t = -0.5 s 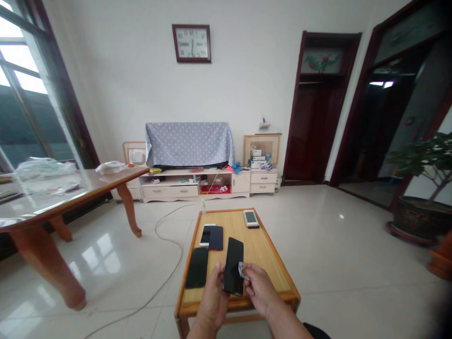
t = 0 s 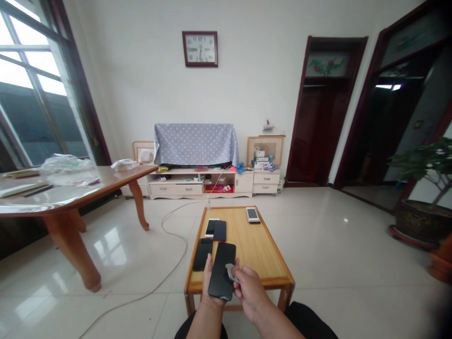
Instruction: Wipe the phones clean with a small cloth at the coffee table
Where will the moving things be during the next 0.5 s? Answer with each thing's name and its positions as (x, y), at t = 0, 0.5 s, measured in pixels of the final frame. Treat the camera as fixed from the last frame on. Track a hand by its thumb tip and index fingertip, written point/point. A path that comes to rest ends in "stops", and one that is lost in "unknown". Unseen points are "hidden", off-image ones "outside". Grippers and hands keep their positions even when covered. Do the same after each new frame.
black smartphone: (230, 267) (222, 291)
small grey-white cloth: (230, 272) (232, 295)
right hand: (230, 268)/(235, 276) (232, 291)/(238, 299)

